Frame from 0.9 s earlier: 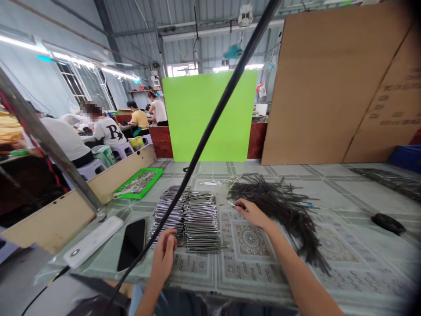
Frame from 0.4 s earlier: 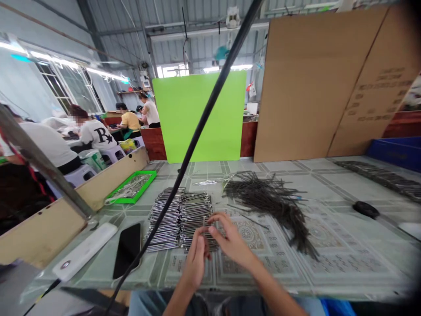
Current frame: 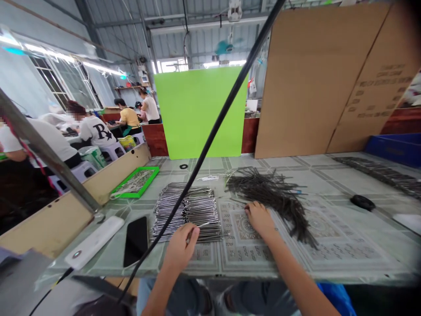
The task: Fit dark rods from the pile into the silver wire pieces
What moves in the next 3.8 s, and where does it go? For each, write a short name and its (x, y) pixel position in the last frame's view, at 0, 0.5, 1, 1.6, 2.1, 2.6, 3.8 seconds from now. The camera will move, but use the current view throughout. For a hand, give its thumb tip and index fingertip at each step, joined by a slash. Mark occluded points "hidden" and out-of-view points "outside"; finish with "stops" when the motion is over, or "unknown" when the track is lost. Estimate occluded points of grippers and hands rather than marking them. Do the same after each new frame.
thin dark rod: (250, 212) (215, 229) (213, 229) (211, 229) (207, 232) hidden hidden
left hand: (197, 228)/(198, 234) (194, 229)/(193, 232) (196, 228)/(198, 223) (196, 227)/(196, 230) (201, 231)/(202, 229) (179, 235)/(176, 217) (174, 229)/(174, 223)
right hand: (247, 210)/(245, 210) (214, 229)/(210, 229) (215, 229)/(211, 229) (216, 230)/(212, 231) (212, 234)/(210, 234) (206, 223)/(203, 222) (208, 183)/(210, 181)

